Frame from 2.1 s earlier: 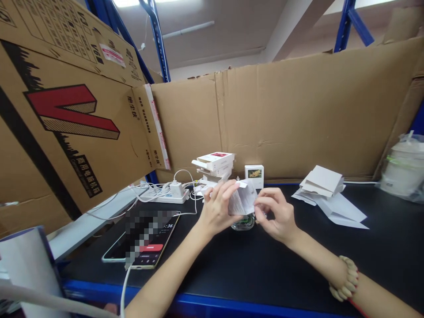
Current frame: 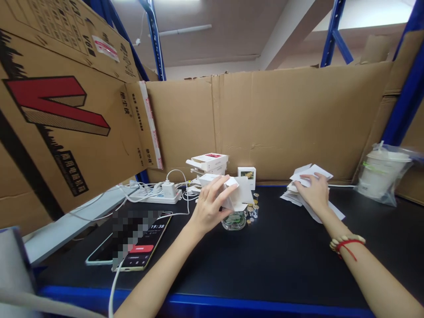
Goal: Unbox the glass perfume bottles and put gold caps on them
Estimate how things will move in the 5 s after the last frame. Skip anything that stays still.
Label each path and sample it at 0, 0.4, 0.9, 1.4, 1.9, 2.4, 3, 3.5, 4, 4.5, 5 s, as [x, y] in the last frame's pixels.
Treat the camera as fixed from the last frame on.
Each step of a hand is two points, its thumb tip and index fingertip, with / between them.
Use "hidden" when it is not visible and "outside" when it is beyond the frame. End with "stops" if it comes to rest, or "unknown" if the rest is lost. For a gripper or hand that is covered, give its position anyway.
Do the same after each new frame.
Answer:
white perfume box with green floral picture: [229, 193] [225, 192] [230, 188] [243, 197] [240, 189] [238, 189] [247, 182] [255, 169] [242, 186] [235, 179] [200, 146]
white cardboard insert: [314, 174] [350, 206] stops
left hand: [227, 199]/[235, 186] [224, 198]/[223, 191] [226, 199]/[222, 187] [238, 208]/[228, 179] [234, 205]/[224, 177] [235, 205]/[226, 178] [226, 196]/[216, 170] [202, 183]/[203, 165] [235, 203]/[239, 186] [225, 192]/[233, 187] [205, 157]/[211, 146]
right hand: [296, 181]/[297, 180] [287, 177]/[285, 176] [286, 181]/[288, 180] [260, 180]/[252, 182] [261, 178]/[256, 182] [263, 176]/[258, 185] [269, 174]/[266, 179] [276, 181]/[272, 180] [265, 183]/[263, 186] [274, 173]/[262, 173] [286, 177]/[279, 176]

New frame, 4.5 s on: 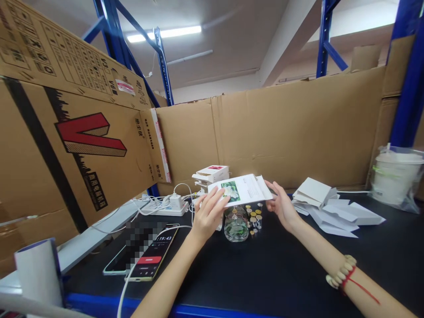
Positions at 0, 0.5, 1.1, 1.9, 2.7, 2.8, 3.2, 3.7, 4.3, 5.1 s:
white perfume box with green floral picture: [237, 190] [202, 160] [209, 166] stops
white perfume box with yellow floral picture: [250, 186] [250, 186] [250, 186] [250, 186] [250, 186] [250, 188] [254, 190] [281, 205] stops
left hand: [223, 204]/[230, 198] [205, 171]/[209, 161] [217, 176]/[220, 166] [275, 264]/[278, 254] [260, 237]/[259, 237] [258, 235]/[259, 234] [257, 233]/[256, 232] [258, 233]/[258, 234] [237, 216]/[227, 225] [240, 217]/[223, 226]
right hand: [271, 183]/[261, 183] [285, 186]/[278, 186] [282, 189]/[273, 187] [267, 205]/[265, 203] unknown

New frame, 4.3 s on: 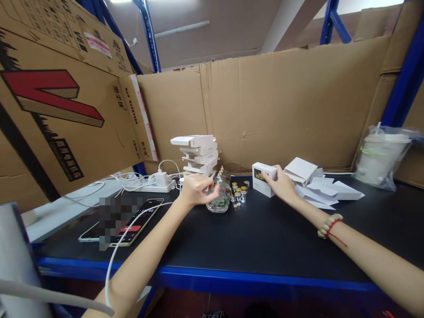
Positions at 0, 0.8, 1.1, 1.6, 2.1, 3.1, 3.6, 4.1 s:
white perfume box with yellow floral picture: [264, 179] [265, 178] [266, 177] [237, 201] [234, 205] [231, 203] [236, 211] [249, 216]
gold bottle cap: hidden hidden hidden hidden hidden hidden [232, 201] [244, 210]
left hand: [217, 185]/[207, 194] [220, 186]/[204, 196] [219, 184]/[207, 194] [234, 203]/[228, 195] [228, 212]/[217, 211] [228, 208]/[220, 207] [229, 212]/[236, 197] [247, 223]/[235, 220]
right hand: [262, 172]/[268, 172] [260, 182]/[267, 176] [262, 174]/[271, 170] [243, 190]/[241, 180] [234, 210]/[237, 194] [233, 203]/[250, 205] [241, 202]/[240, 203] [246, 200]/[251, 203]

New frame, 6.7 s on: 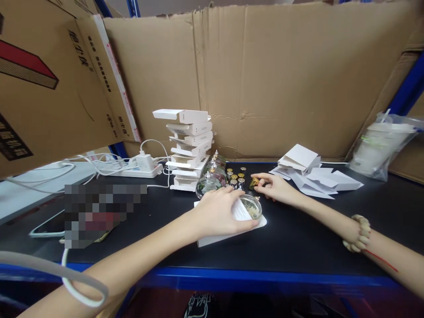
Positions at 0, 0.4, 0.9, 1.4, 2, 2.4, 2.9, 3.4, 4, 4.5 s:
white perfume box with yellow floral picture: [229, 223] [228, 221] [227, 223] [233, 222] [233, 224] [233, 225] [237, 226] [211, 180] [221, 172] [228, 174]
round glass perfume bottle: [250, 208] [249, 208] [254, 203] [276, 176] [271, 177] [267, 173] [263, 166] stops
left hand: [259, 223]/[244, 195] [259, 223]/[246, 199] [260, 222]/[239, 199] [260, 221]/[241, 198] [262, 230]/[244, 208] [263, 234]/[247, 210] [268, 238]/[253, 209] [209, 151]/[201, 143] [240, 189]/[238, 161] [249, 190]/[253, 170]
right hand: [254, 188]/[249, 180] [257, 198]/[250, 195] [256, 192]/[251, 191] [273, 166]/[276, 167] [270, 180]/[274, 170] [268, 174]/[275, 169] [265, 180]/[260, 176] [260, 204]/[260, 199] [256, 181]/[256, 185] [260, 183]/[255, 174]

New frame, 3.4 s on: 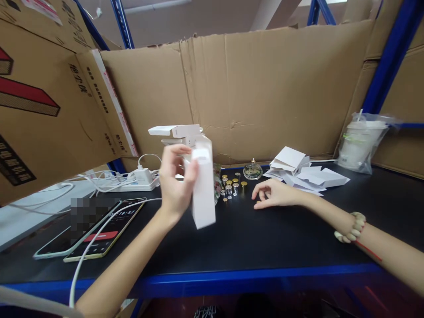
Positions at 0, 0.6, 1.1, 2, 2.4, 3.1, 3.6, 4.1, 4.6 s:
white perfume box with yellow floral picture: [202, 187] [212, 180] [219, 181] [214, 177] [213, 176] [206, 164] [256, 212] [238, 176] [236, 176]
white cardboard insert: hidden hidden hidden [346, 144] [326, 149] [316, 165] stops
left hand: [198, 162]/[191, 155] [231, 193]/[226, 168] [239, 193]/[239, 175] [225, 187]/[227, 164] [225, 186]/[222, 166] [224, 182]/[211, 155] [258, 250]/[249, 222] [228, 195]/[213, 156] [222, 189]/[221, 164]
right hand: [254, 206]/[254, 202] [247, 185]/[248, 189] [250, 186]/[245, 178] [311, 156]/[315, 157] [307, 159]/[305, 162] [286, 154]/[290, 163] [246, 183]/[233, 186] [265, 170]/[259, 171] [259, 170]/[252, 170]

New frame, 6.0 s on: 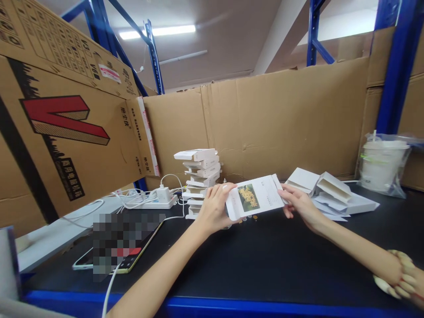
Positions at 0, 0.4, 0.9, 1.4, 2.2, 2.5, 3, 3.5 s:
white perfume box with yellow floral picture: [252, 197] [253, 195] [240, 184] [190, 134] [196, 145] stops
left hand: [242, 215]/[238, 188] [244, 214]/[237, 188] [230, 200]/[226, 187] [197, 145]/[175, 131] [199, 143]/[182, 140] [202, 150]/[169, 139] outside unknown
right hand: [275, 191]/[271, 190] [282, 187]/[280, 194] [288, 185]/[276, 185] [285, 187]/[276, 190] [282, 190]/[275, 195] [281, 190]/[274, 195] [277, 195]/[273, 200] [271, 203]/[283, 205]

